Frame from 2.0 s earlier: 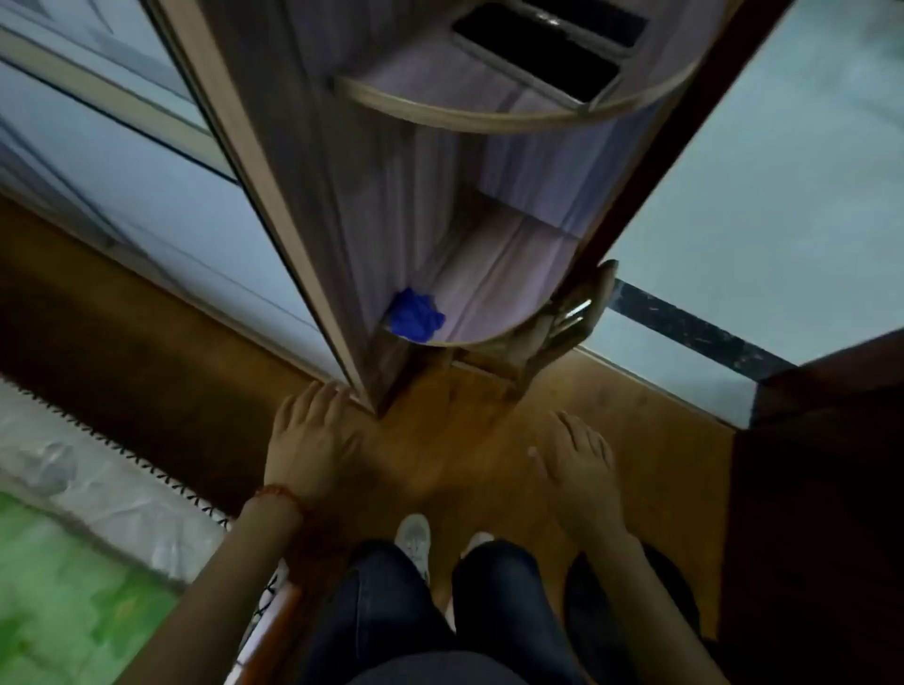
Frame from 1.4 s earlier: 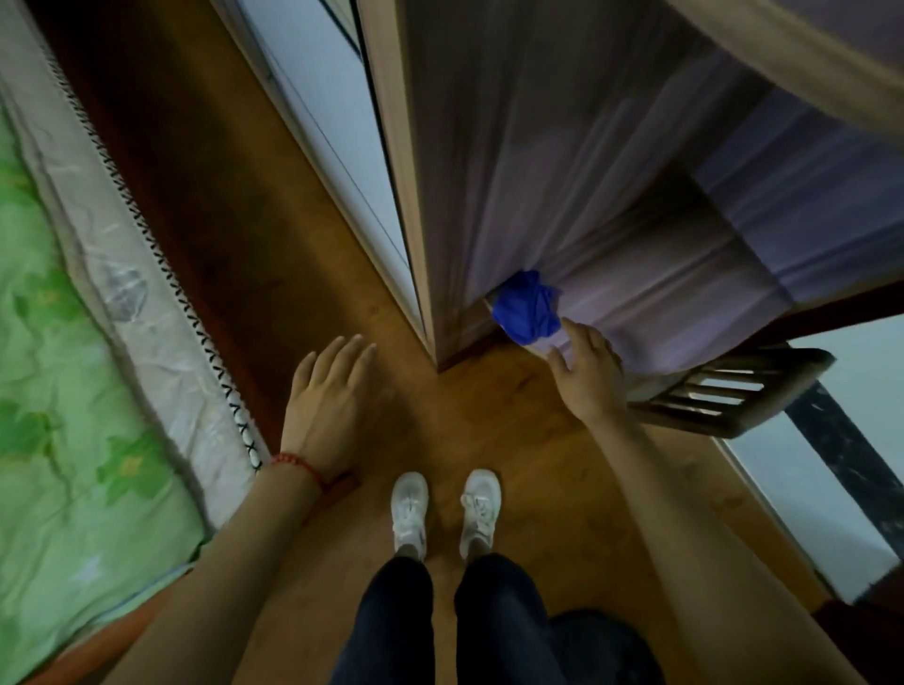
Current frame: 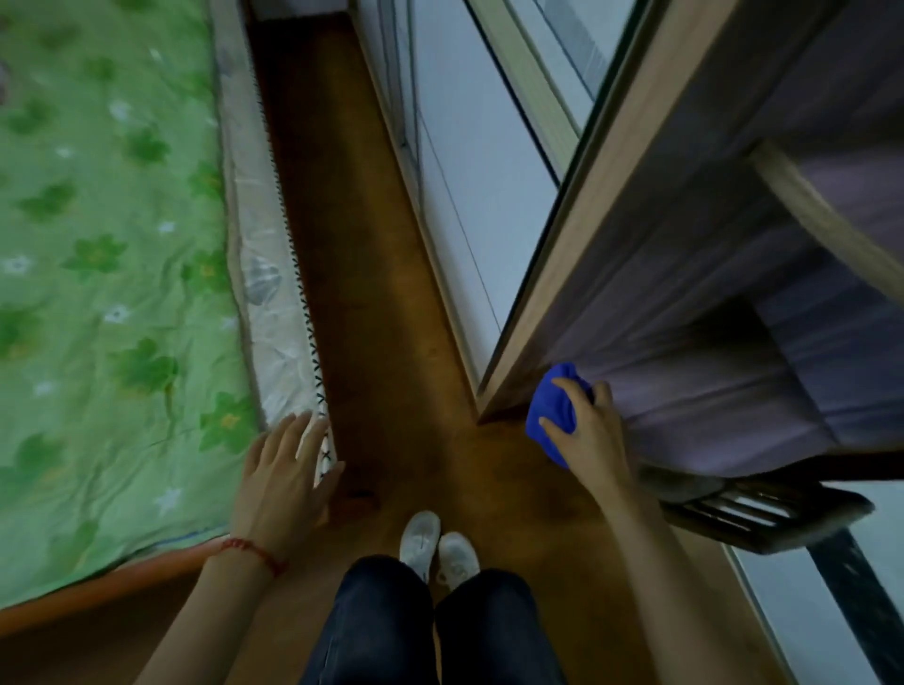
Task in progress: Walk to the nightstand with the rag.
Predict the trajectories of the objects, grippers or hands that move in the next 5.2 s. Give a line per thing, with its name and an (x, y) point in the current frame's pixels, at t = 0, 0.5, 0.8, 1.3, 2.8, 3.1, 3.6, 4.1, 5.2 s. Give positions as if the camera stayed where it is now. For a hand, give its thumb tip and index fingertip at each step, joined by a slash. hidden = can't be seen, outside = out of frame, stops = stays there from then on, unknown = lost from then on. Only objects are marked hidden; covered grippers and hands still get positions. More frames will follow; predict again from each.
blue rag: (557, 410) (370, 445) (135, 537) outside hidden hidden hidden hidden outside
left hand: (342, 443)/(316, 434) (159, 645)/(130, 636) outside outside unknown
right hand: (543, 415)/(556, 375) (358, 459)/(345, 407) (132, 557)/(107, 506) outside unknown

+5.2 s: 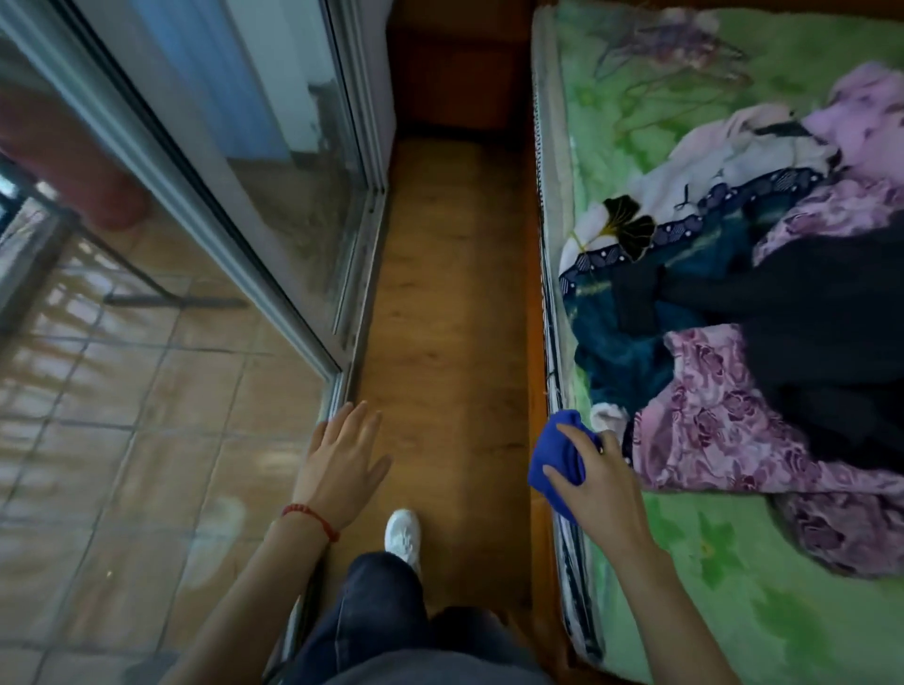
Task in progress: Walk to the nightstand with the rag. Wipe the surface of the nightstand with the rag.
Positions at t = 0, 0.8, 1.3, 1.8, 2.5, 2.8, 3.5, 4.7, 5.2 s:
blue rag: (559, 458) (573, 154) (567, 56) outside outside outside outside (520, 21) (520, 16)
left hand: (387, 457)/(372, 423) (440, 161)/(419, 157) (470, 38)/(446, 55) outside outside outside outside (487, 17)/(488, 16) (488, 14)/(487, 17)
right hand: (546, 460)/(558, 418) (562, 153)/(571, 132) (559, 53)/(571, 40) outside outside outside outside (515, 16)/(529, 23) (513, 12)/(528, 17)

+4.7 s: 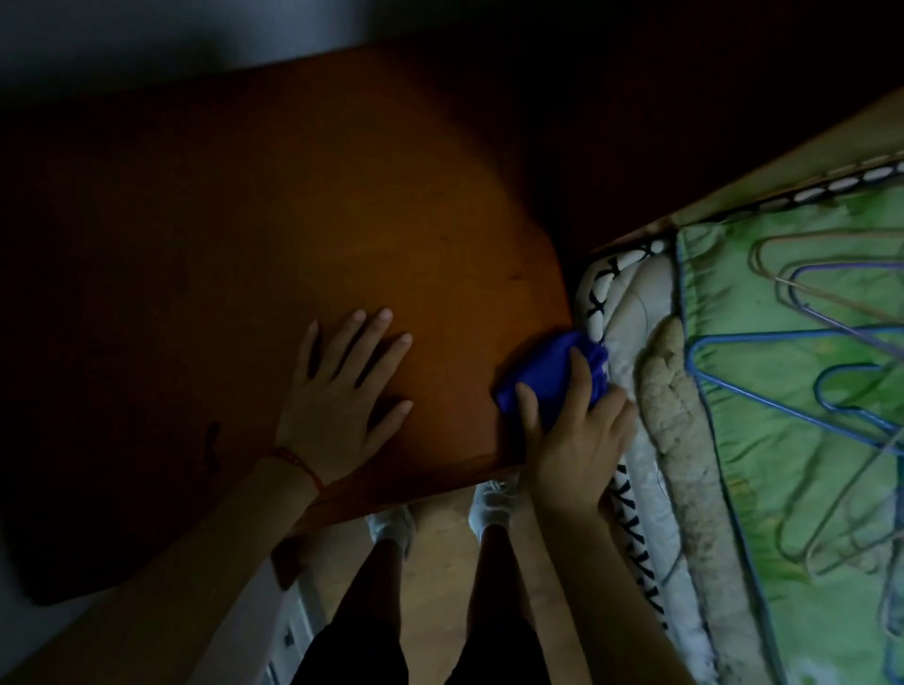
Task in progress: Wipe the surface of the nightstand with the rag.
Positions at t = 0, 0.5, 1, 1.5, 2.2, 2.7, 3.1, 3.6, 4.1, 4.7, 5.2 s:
blue rag: (551, 381) (535, 332) (505, 259) (484, 171) (427, 76) (381, 66) (425, 201) (454, 254) (478, 364) (507, 425) (441, 454)
left hand: (411, 389)/(403, 332) (414, 385)/(400, 332) (366, 257)/(347, 207) (358, 250)/(347, 206) (362, 273)/(351, 205) (360, 268)/(347, 207) (352, 244)/(346, 199) (342, 247)/(332, 215) (376, 384)/(356, 332) (359, 472)/(342, 417) (359, 468)/(342, 417)
right hand: (527, 379)/(578, 358) (507, 329)/(563, 312) (477, 247)/(535, 242) (451, 164)/(504, 159) (394, 72)/(423, 50) (347, 66)/(378, 42) (392, 202)/(420, 177) (420, 262)/(448, 223) (447, 375)/(469, 331) (473, 430)/(503, 390) (410, 470)/(430, 421)

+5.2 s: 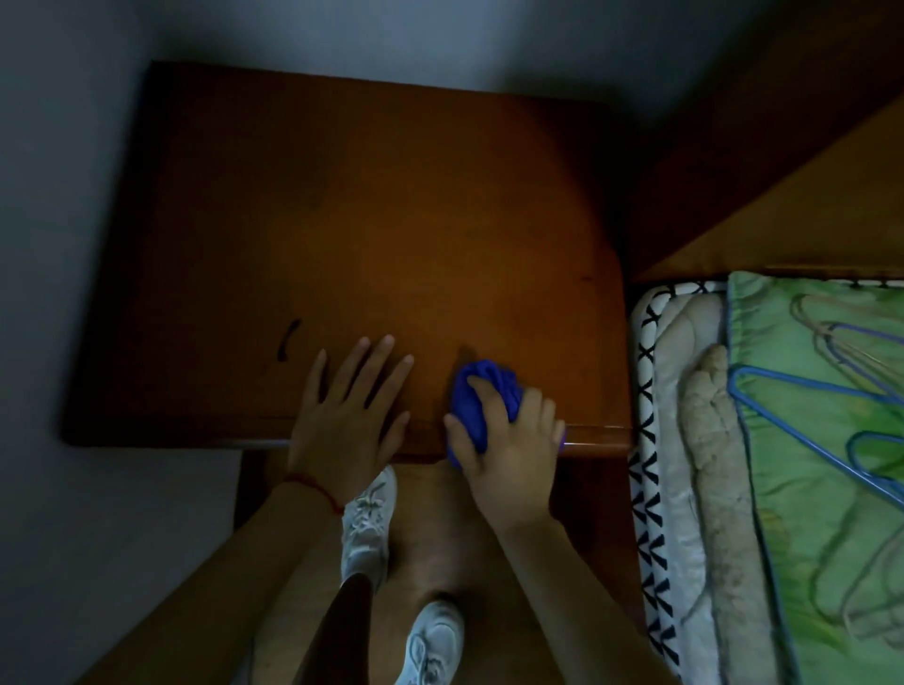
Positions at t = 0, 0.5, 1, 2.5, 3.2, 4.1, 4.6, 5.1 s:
blue rag: (487, 405) (494, 374) (490, 294) (438, 102) (449, 119) (448, 266) (434, 321) (366, 379)
left hand: (407, 401)/(402, 357) (409, 303)/(397, 263) (403, 282)/(394, 256) (387, 211)/(370, 178) (387, 208)/(371, 174) (360, 321)/(348, 274) (314, 368)/(302, 322) (297, 377)/(287, 329)
right hand: (457, 409)/(483, 376) (459, 382)/(487, 348) (459, 295)/(489, 271) (408, 101)/(435, 74) (418, 117)/(450, 100) (413, 273)/(446, 249) (400, 321)/(440, 299) (330, 390)/(371, 355)

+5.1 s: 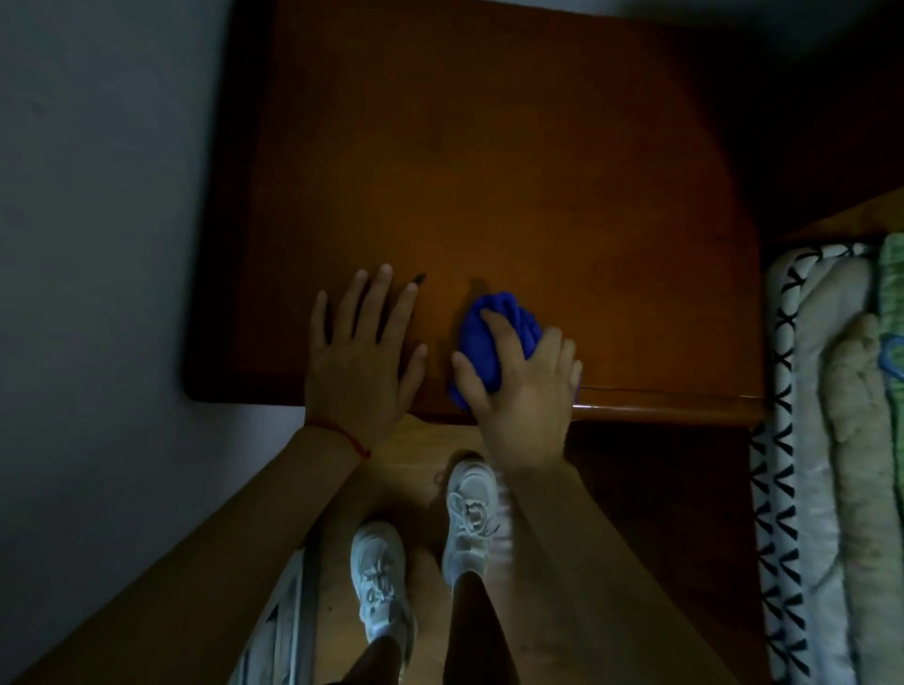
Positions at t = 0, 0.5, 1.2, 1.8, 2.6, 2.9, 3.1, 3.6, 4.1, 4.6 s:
blue rag: (496, 340) (522, 222) (531, 195) (520, 102) (485, 20) (455, 25) (461, 125) (464, 211) (439, 288) (401, 314)
left hand: (421, 336)/(404, 285) (425, 331)/(408, 279) (440, 217)/(424, 169) (397, 121)/(366, 86) (392, 128)/(369, 83) (391, 130)/(368, 87) (382, 132)/(359, 89) (381, 301)/(359, 249) (369, 303)/(354, 254) (296, 332)/(280, 283)
right hand: (462, 351)/(496, 315) (486, 224)/(520, 199) (497, 196)/(527, 169) (487, 101)/(514, 81) (454, 22)/outside (421, 37)/(450, 7) (425, 129)/(450, 111) (426, 215)/(455, 188) (400, 295)/(434, 259) (355, 315)/(394, 285)

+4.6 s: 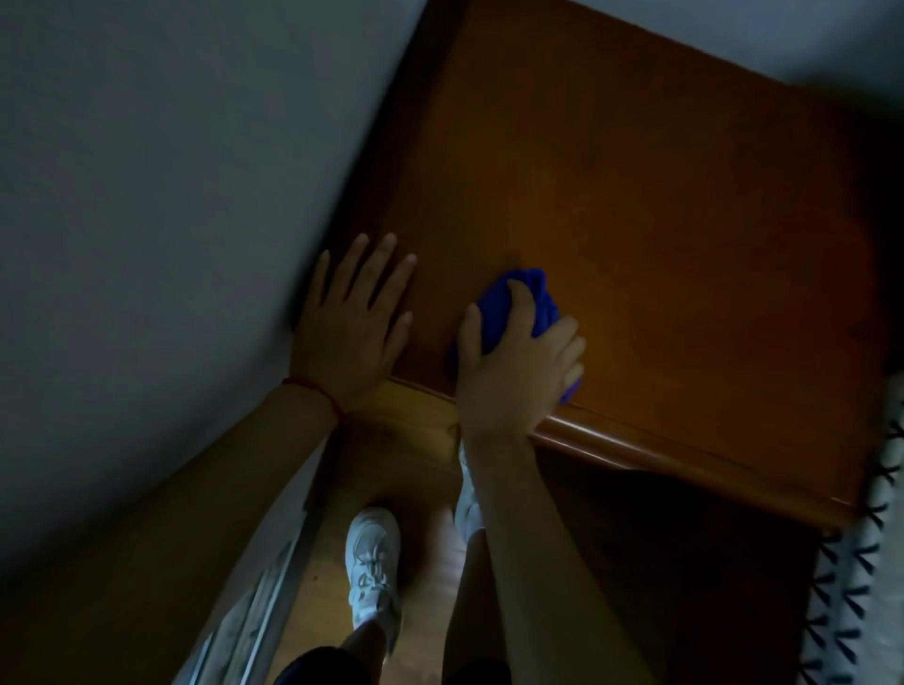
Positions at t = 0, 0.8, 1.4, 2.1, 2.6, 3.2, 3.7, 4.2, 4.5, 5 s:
blue rag: (513, 316) (528, 219) (550, 169) outside (518, 10) (498, 159) (473, 216) (438, 250) (433, 303) (393, 328)
left hand: (408, 305)/(406, 254) (451, 251)/(440, 204) (460, 226)/(448, 187) (504, 166)/(489, 128) (503, 159)/(482, 130) (472, 248)/(439, 221) (407, 309)/(373, 268) (402, 318)/(371, 277) (387, 350)/(338, 317) (378, 425)/(332, 408)
right hand: (471, 304)/(512, 287) (491, 217)/(531, 189) (516, 167)/(543, 146) (552, 1)/outside (487, 19)/outside (472, 178)/(478, 145) (442, 231)/(457, 193) (405, 268)/(419, 223) (403, 328)/(412, 278) (367, 367)/(366, 310)

